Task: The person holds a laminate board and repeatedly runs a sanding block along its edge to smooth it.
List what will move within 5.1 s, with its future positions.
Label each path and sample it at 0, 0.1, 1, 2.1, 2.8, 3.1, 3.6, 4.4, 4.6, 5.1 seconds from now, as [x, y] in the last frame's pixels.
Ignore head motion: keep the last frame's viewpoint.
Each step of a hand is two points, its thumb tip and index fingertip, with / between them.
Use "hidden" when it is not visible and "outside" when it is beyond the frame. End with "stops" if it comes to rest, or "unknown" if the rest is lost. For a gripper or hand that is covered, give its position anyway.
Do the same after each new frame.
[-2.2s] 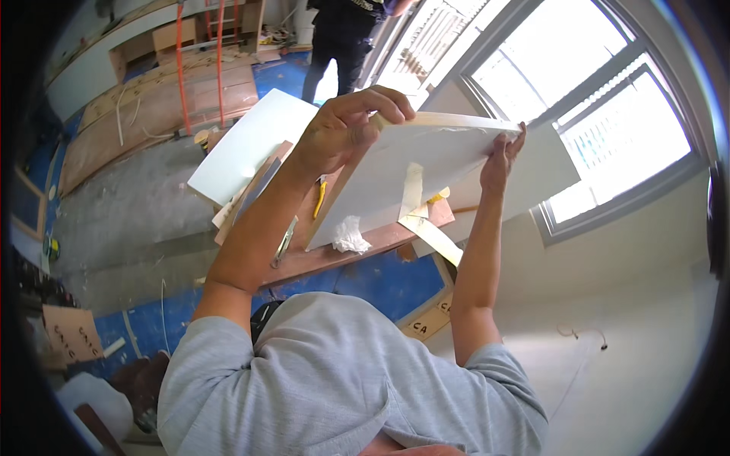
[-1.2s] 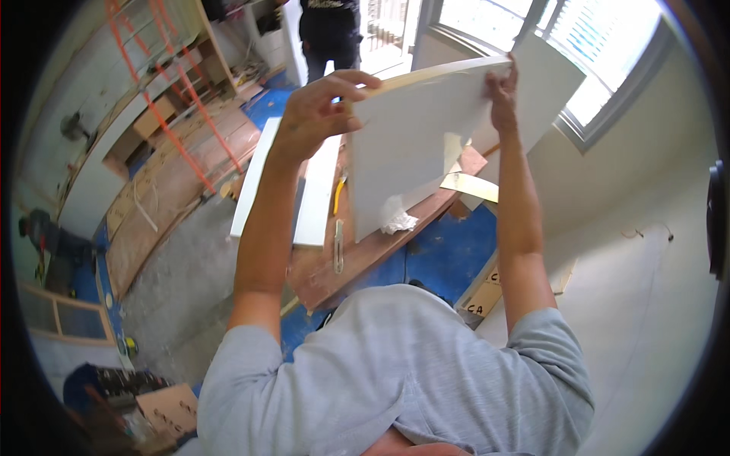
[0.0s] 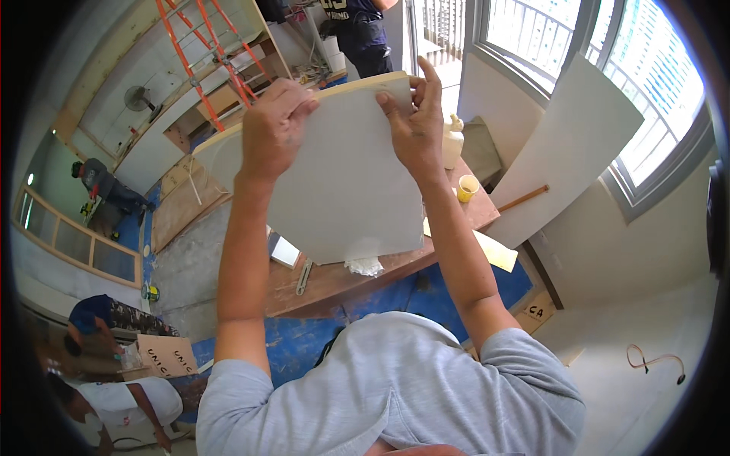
left hand: [312, 104]/[308, 95] [333, 97]/[330, 87] [373, 110]/[380, 86] [377, 108]/[379, 87] [373, 98]/[377, 82] [364, 97]/[370, 80] [373, 98]/[376, 83] [388, 104]/[392, 89] [383, 115]/[384, 100] [253, 161]/[246, 142]
right hand: [382, 94]/[412, 64] [381, 94]/[411, 64] [456, 91]/[429, 83] [419, 99]/[421, 81] [431, 126]/[422, 116] [422, 129]/[418, 116] [427, 125]/[421, 116] [438, 113]/[451, 81] [407, 114]/[411, 94] [403, 121]/[404, 110]

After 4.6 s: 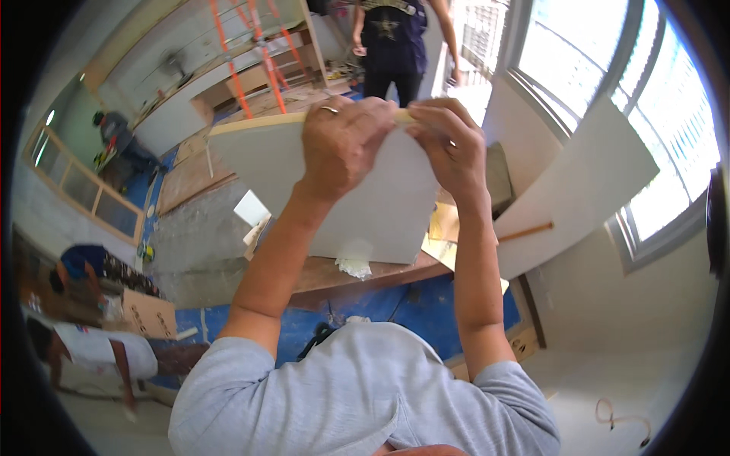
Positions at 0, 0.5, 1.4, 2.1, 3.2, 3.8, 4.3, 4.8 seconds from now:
left hand: [390, 124]/[393, 109] [261, 146]/[258, 127] [245, 130]/[267, 108] [239, 142]/[244, 130] [451, 145]/[434, 107] [174, 152]/[200, 132] [254, 172]/[275, 163] [235, 167]/[245, 159]
right hand: [414, 127]/[420, 108] [408, 132]/[410, 122] [386, 153]/[433, 103] [406, 139]/[440, 132] [403, 128]/[457, 62] [411, 167]/[420, 142] [454, 207]/[436, 181] [375, 151]/[374, 150]

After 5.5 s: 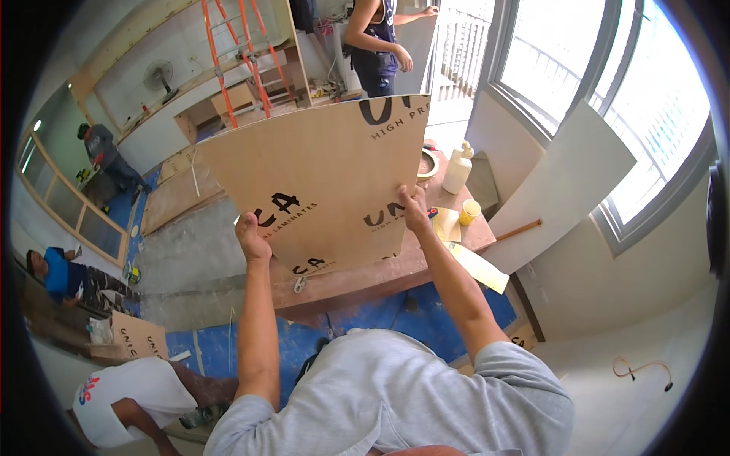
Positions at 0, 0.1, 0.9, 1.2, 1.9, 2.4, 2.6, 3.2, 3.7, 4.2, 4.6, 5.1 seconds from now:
left hand: [249, 215]/[260, 203] [251, 217]/[263, 206] [241, 159]/[226, 140] [281, 144]/[285, 139] [228, 154]/[231, 148] [279, 217]/[285, 208] [291, 188]/[293, 187] [343, 184]/[324, 180] [330, 212]/[323, 206] [344, 222]/[332, 216] stops
right hand: [399, 186]/[390, 188] [404, 187]/[393, 190] [392, 111]/[395, 106] [389, 117]/[389, 107] [403, 117]/[401, 109] [447, 175]/[436, 167] [464, 155]/[447, 152] [403, 244]/[389, 248] [331, 218]/[329, 204] [359, 214]/[355, 195] [471, 174]/[469, 166] [427, 169]/[419, 172]

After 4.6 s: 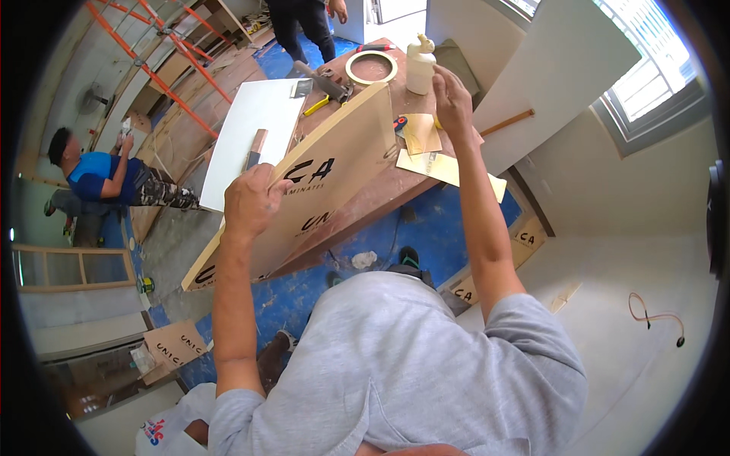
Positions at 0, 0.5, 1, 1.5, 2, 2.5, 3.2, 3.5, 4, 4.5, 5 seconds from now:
left hand: [289, 182]/[268, 181] [287, 184]/[266, 184] [286, 183]/[266, 184] [284, 180]/[265, 182] [289, 183]/[269, 184] [293, 190]/[270, 193] [207, 285]/[174, 263] [195, 298]/[187, 270] [212, 271]/[205, 261] [233, 261]/[228, 248] [161, 230]/[171, 224]
right hand: [436, 76]/[432, 66] [376, 84]/[367, 89] [377, 83]/[368, 87] [371, 88]/[361, 87] [382, 94]/[374, 85] [383, 102]/[377, 89] [413, 67]/[414, 58] [428, 61]/[431, 57] [424, 55]/[430, 49] [409, 65]/[403, 68] [392, 81]/[393, 79]

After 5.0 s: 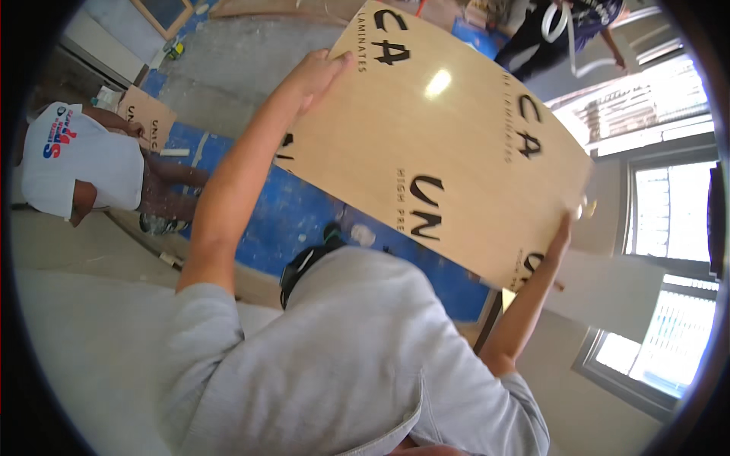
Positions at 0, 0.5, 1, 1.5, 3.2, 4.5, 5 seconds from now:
left hand: [348, 55]/[350, 61] [298, 130]/[300, 134] [269, 136]/[271, 142] [241, 199]/[240, 207] [270, 285]/[283, 294] [265, 295]/[279, 302] [266, 297]/[281, 304]
right hand: [570, 211]/[563, 202] [502, 237]/[494, 232] [478, 246]/[473, 242] [471, 226]/[466, 216] [208, 209]/[215, 206] [142, 214]/[149, 172] [167, 242]/[147, 168]

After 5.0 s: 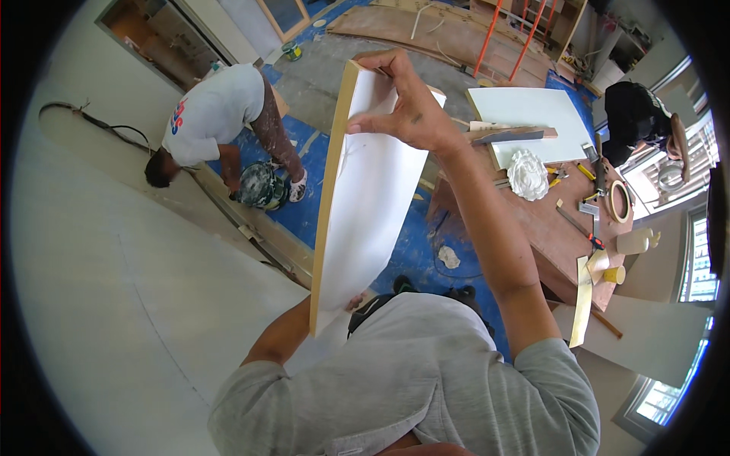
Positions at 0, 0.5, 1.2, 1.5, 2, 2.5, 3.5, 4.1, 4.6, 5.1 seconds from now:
left hand: [353, 276]/[365, 287] [345, 273]/[357, 283] [324, 269]/[337, 275] [301, 239]/[310, 243] [282, 203]/[287, 200] [278, 192]/[299, 188] [352, 156]/[364, 160] [367, 147]/[380, 154] [354, 158]/[372, 167] [308, 171]/[327, 168]
right hand: [347, 131]/[362, 68] [373, 94]/[388, 77] [448, 145]/[430, 134] [528, 171]/[507, 158] [518, 201]/[504, 204] [534, 195]/[521, 198] [553, 258]/[544, 259] [558, 268]/[551, 269] [550, 253]/[544, 254] [571, 251]/[543, 251]

